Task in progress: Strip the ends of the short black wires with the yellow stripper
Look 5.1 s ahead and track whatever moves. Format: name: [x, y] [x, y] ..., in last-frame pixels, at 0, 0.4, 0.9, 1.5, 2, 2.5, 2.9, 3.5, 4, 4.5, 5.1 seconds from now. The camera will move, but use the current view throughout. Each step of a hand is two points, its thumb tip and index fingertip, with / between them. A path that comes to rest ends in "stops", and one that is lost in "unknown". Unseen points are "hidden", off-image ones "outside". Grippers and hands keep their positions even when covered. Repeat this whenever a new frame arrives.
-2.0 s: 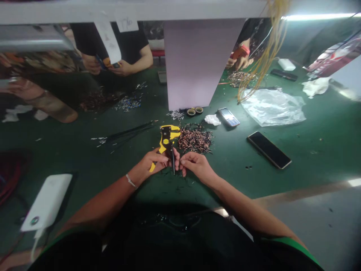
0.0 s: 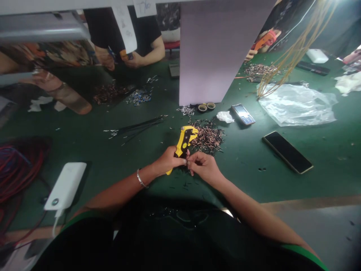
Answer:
short black wire: [187, 162] [187, 162] [186, 164] [188, 163] [198, 154] [196, 156] [190, 159] stops
right hand: [187, 165]/[189, 163] [190, 165]/[189, 167] [190, 164]/[187, 168] [190, 163]/[190, 169] [204, 153]/[202, 155] [200, 156]/[197, 159] [194, 159]/[191, 162] [191, 163]/[189, 167] [193, 160]/[191, 163] stops

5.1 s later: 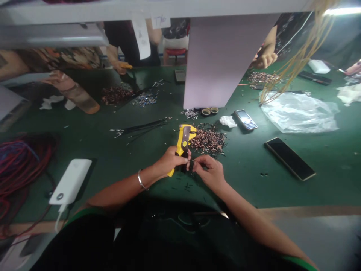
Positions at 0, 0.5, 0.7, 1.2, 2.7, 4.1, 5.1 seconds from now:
yellow and black wire stripper: [183, 144] [184, 145] [185, 145] [189, 148] [192, 153] stops
short black wire: [193, 163] [192, 162] [193, 161] [208, 150] [210, 153] [212, 149] [212, 151]
left hand: [191, 162]/[191, 156] [191, 163]/[191, 157] [190, 163]/[192, 157] [191, 169]/[197, 160] [194, 175]/[199, 166] [189, 177]/[198, 171] [195, 177]/[195, 171]
right hand: [197, 163]/[196, 167] [195, 164]/[194, 167] [195, 163]/[196, 166] [211, 150]/[210, 151] [214, 155]/[210, 158] [214, 152]/[214, 153] [214, 153]/[214, 155]

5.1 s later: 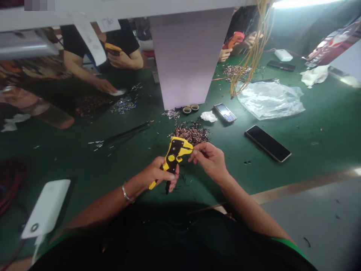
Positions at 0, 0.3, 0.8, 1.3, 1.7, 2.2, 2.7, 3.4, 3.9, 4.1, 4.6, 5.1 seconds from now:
left hand: [177, 180]/[177, 174] [178, 180]/[178, 174] [179, 180]/[178, 175] [180, 179]/[179, 174] [175, 180]/[182, 172] [170, 192]/[188, 173] [169, 189]/[189, 168] [167, 185]/[186, 169] [167, 186]/[185, 171] [168, 186]/[184, 173] [174, 183]/[183, 173] [180, 183]/[180, 175]

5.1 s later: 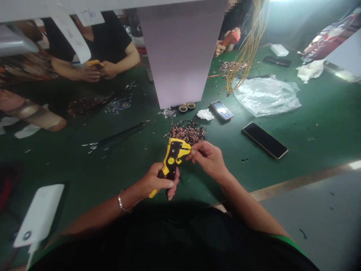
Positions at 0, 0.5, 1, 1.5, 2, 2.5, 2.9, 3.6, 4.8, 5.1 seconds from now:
yellow and black wire stripper: [170, 162] [172, 160] [159, 148] [163, 150] [158, 149] [158, 149] [161, 152] [162, 152] [166, 155] [168, 158]
short black wire: [191, 150] [192, 149] [180, 161] [173, 167] [170, 169] [171, 168] [170, 169] [172, 168] [189, 149] [189, 148]
left hand: [176, 185]/[177, 177] [175, 184]/[176, 175] [170, 167]/[168, 157] [171, 170]/[170, 162] [170, 168]/[168, 159] [170, 169]/[168, 159] [170, 171]/[169, 162] [170, 172]/[170, 162] [164, 182]/[173, 172] [164, 185]/[175, 175]
right hand: [191, 152]/[193, 153] [191, 151]/[193, 152] [183, 161]/[181, 164] [177, 168]/[175, 173] [177, 171]/[174, 176] [174, 170]/[175, 172] [171, 168]/[174, 172] [173, 167]/[176, 171] [192, 149]/[194, 151] [192, 149]/[194, 152]

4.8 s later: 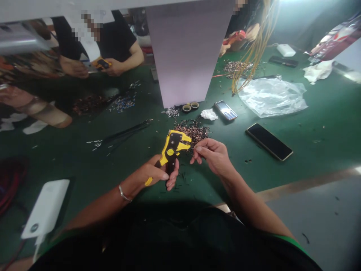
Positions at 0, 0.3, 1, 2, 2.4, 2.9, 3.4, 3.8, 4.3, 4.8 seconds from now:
yellow and black wire stripper: [170, 153] [172, 156] [173, 156] [173, 157] [172, 157] [172, 157] [173, 158] [173, 159] [175, 159] [171, 153]
left hand: [168, 179]/[177, 170] [168, 183]/[179, 173] [167, 183]/[179, 175] [166, 182]/[178, 175] [169, 182]/[177, 176] [173, 182]/[176, 176] [176, 183]/[177, 176] [178, 182]/[177, 177] [179, 180]/[178, 174] [174, 177]/[180, 166]

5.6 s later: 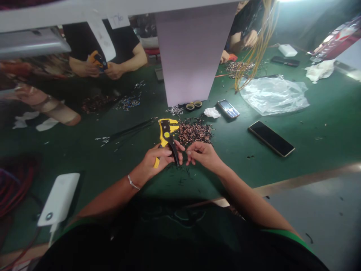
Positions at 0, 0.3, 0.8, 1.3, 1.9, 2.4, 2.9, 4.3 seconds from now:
yellow and black wire stripper: [167, 136] [167, 139] [163, 145] [172, 163] stops
short black wire: [187, 151] [185, 155] [185, 156] [185, 158] [181, 158] [179, 158] [179, 157] [186, 149]
left hand: [171, 153]/[179, 146] [171, 153]/[177, 148] [170, 159]/[171, 154] [171, 158]/[167, 161] [176, 159]/[179, 165] [175, 158]/[175, 165] [177, 156]/[176, 162] [181, 154]/[179, 159]
right hand: [185, 153]/[189, 155] [184, 155]/[188, 157] [184, 155]/[187, 157] [184, 158]/[188, 160] [180, 160]/[182, 161] [181, 160]/[181, 167] [181, 158]/[181, 163] [193, 146]/[194, 150]

